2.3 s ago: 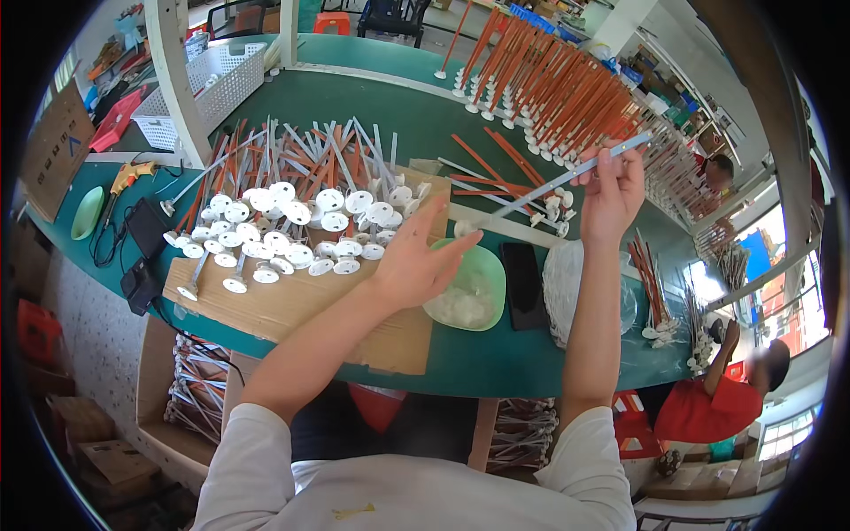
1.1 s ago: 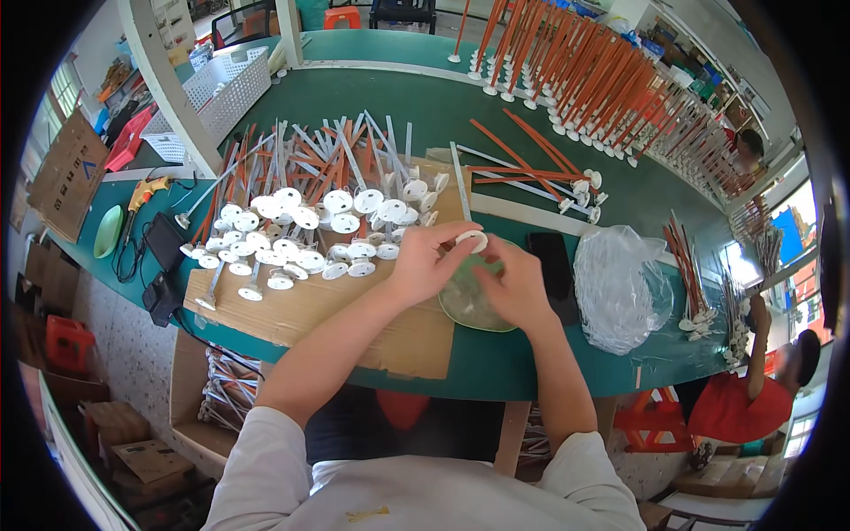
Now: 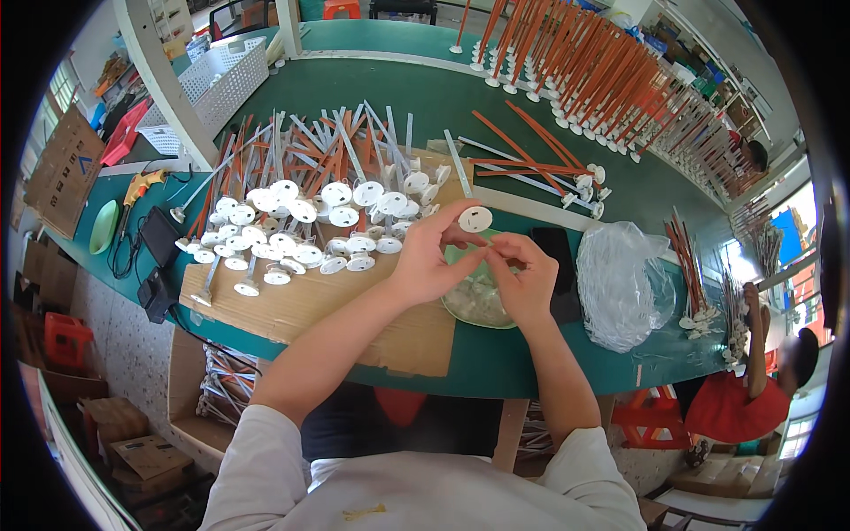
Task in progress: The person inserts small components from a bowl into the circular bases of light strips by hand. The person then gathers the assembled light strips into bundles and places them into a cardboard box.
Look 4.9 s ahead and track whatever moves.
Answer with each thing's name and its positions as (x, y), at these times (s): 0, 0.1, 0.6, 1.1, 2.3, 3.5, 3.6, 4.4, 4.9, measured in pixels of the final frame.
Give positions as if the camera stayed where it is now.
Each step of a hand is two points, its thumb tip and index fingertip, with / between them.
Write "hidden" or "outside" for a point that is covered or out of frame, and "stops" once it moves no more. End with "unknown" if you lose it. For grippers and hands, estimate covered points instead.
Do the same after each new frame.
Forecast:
grey light strip with round white base: (461, 177) (458, 176) (450, 175) (450, 176) (454, 182) (455, 182) (456, 180) (462, 184) (482, 170)
left hand: (485, 252)/(484, 207) (486, 256)/(484, 204) (485, 259)/(485, 207) (482, 252)/(482, 208) (479, 252)/(484, 218) (482, 243)/(481, 218) (483, 243)/(482, 218) (486, 261)/(504, 221) (490, 272)/(512, 225)

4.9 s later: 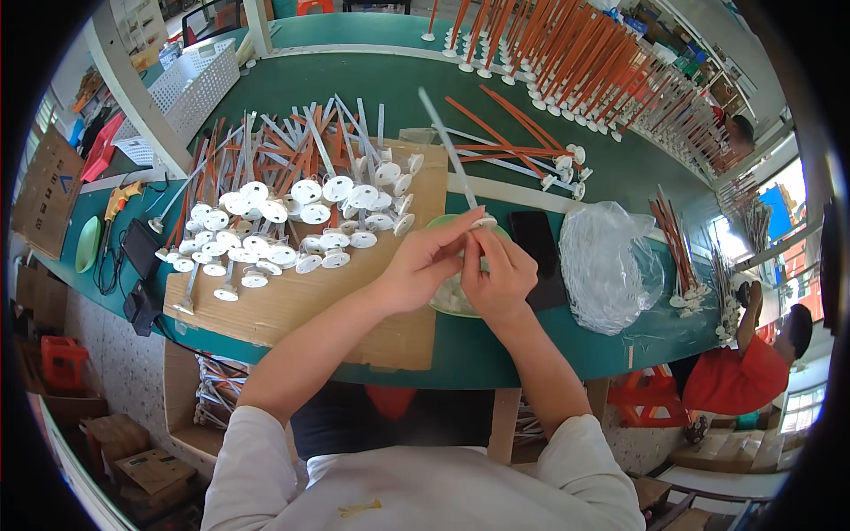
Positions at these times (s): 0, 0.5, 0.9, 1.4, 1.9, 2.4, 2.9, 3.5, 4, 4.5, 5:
grey light strip with round white base: (453, 157) (417, 175) (413, 177) (407, 171) (411, 174) (413, 178) (425, 173) (421, 182) (443, 155) (293, 116) hidden
left hand: (467, 260)/(487, 211) (461, 233)/(477, 205) (462, 233)/(474, 206) (452, 219)/(464, 189) (455, 221)/(467, 193) (465, 237)/(477, 210) (465, 238)/(480, 211) (470, 241)/(482, 216) (471, 237)/(472, 222) (446, 224)/(439, 205) (445, 211)/(441, 205)
right hand: (478, 235)/(482, 227) (484, 236)/(486, 228) (487, 237)/(490, 232) (467, 241)/(472, 235) (473, 240)/(481, 235) (486, 235)/(490, 231) (481, 243)/(484, 233) (485, 235)/(487, 230) (490, 229)/(491, 215) (356, 163)/(347, 152) (428, 128)/(417, 113)

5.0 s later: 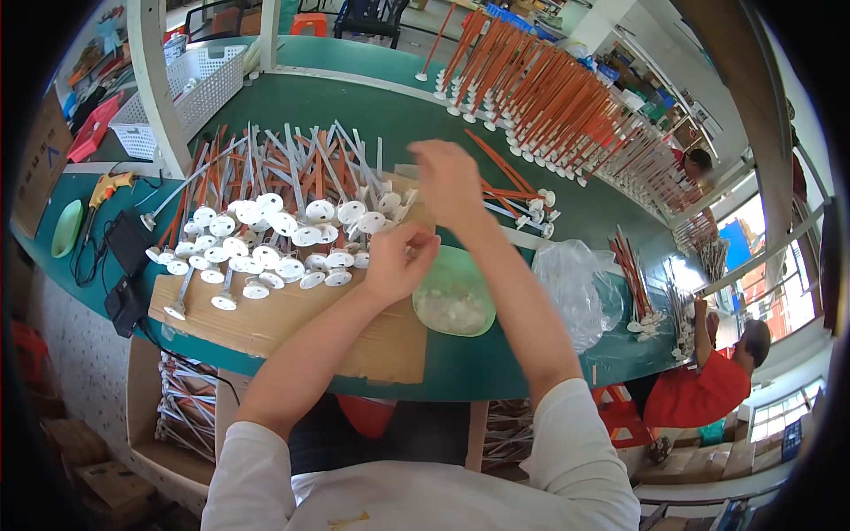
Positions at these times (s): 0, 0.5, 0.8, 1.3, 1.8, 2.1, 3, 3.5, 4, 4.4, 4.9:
grey light strip with round white base: hidden hidden (595, 186) (447, 216) (434, 208) (436, 203) (438, 207) (452, 196) (439, 188) (426, 186) (424, 173)
left hand: (436, 242)/(432, 236) (432, 243)/(428, 242) (445, 260)/(457, 229) (446, 265)/(451, 242) (431, 253)/(440, 236) (432, 244)/(441, 228) (456, 294)/(462, 226) (459, 299)/(469, 232) (459, 289)/(467, 228) (465, 291)/(463, 232) (461, 281)/(459, 226)
right hand: (424, 166)/(417, 151) (524, 194)/(524, 193) (565, 178)/(566, 171) (474, 258)/(472, 253) (450, 302)/(446, 294) (455, 270)/(453, 263) (470, 258)/(477, 253) (468, 261)/(472, 251) (472, 258)/(476, 250) (472, 253)/(475, 251) (466, 254)/(470, 248)

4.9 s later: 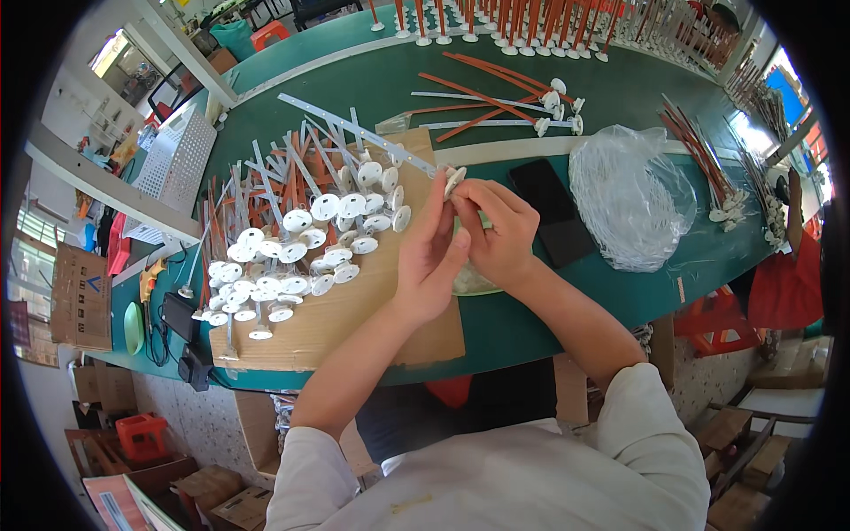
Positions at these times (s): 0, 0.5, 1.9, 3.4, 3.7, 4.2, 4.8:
grey light strip with round white base: (369, 135) (392, 140) (270, 190) (271, 162) stops
grey light strip with round white base: (478, 98) (478, 98) (478, 98) (454, 120) (399, 119) (386, 135) (400, 159)
left hand: (466, 234)/(442, 171) (443, 215)/(440, 183) (426, 204)/(422, 186) (460, 228)/(457, 206) (426, 202)/(417, 181) (425, 201)/(422, 182) (429, 209)/(422, 187)
right hand: (465, 198)/(465, 192) (459, 213)/(456, 200) (295, 219)/(289, 209) (472, 211)/(467, 210) (463, 261)/(458, 250) (460, 232)/(458, 221) (458, 216)/(459, 207)

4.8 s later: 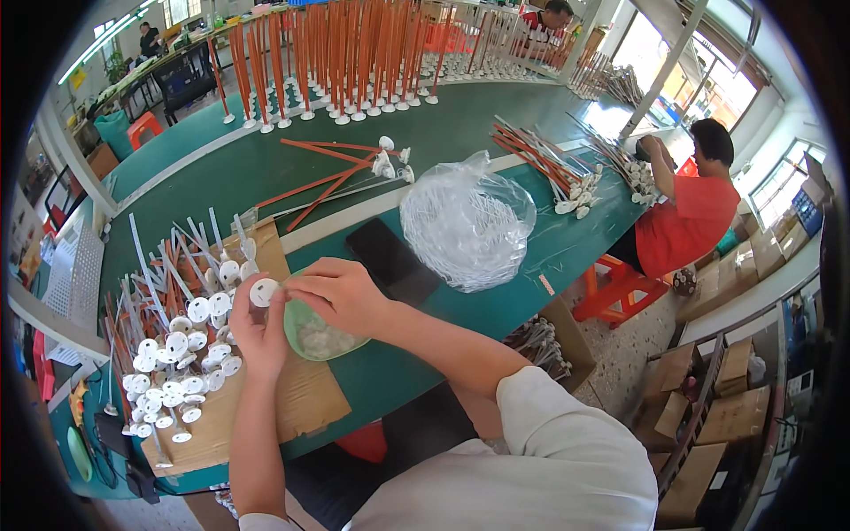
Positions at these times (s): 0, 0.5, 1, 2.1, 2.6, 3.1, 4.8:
grey light strip with round white base: (248, 255) (247, 252) (240, 263) (246, 270) (238, 262) (226, 269) (232, 236)
left hand: (282, 293)/(271, 275) (265, 286)/(264, 256) (282, 288)/(275, 251) (319, 310)/(296, 254) (315, 327)/(289, 251) (321, 303)/(297, 254) (294, 296)/(280, 282)
right hand: (302, 293)/(300, 286) (311, 280)/(309, 271) (313, 280)/(309, 271) (316, 280)/(314, 273) (313, 282)/(308, 277) (312, 274)/(308, 267) (319, 309)/(319, 295)

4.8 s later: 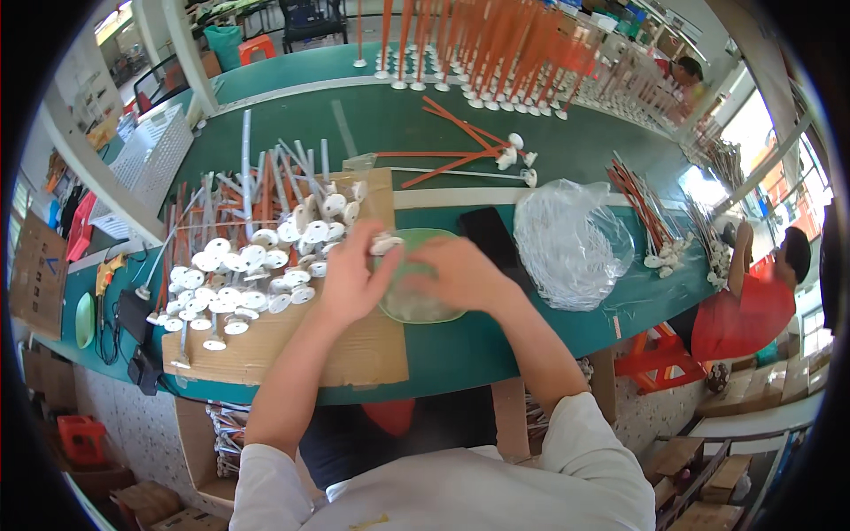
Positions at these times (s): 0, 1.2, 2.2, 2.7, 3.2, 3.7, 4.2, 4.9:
grey light strip with round white base: (357, 170) (341, 198) (341, 199) (375, 195) (307, 131) (273, 180) stops
orange-backed light strip with round white base: (466, 126) (466, 126) (466, 126) (466, 126) (466, 126) (465, 124) (395, 130) (354, 188)
left hand: (396, 249)/(388, 231) (396, 244)/(412, 213) (398, 255)/(411, 221) (400, 251)/(411, 226) (387, 250)/(366, 244) (403, 253)/(396, 243) (404, 260)/(406, 232) (373, 234)/(372, 213)
right hand: (414, 271)/(417, 257) (423, 248)/(424, 239) (415, 252)/(414, 244) (418, 249)/(418, 230) (347, 185)/(347, 173) (493, 155)/(491, 146) (439, 180)/(436, 184) (412, 301)/(414, 291)

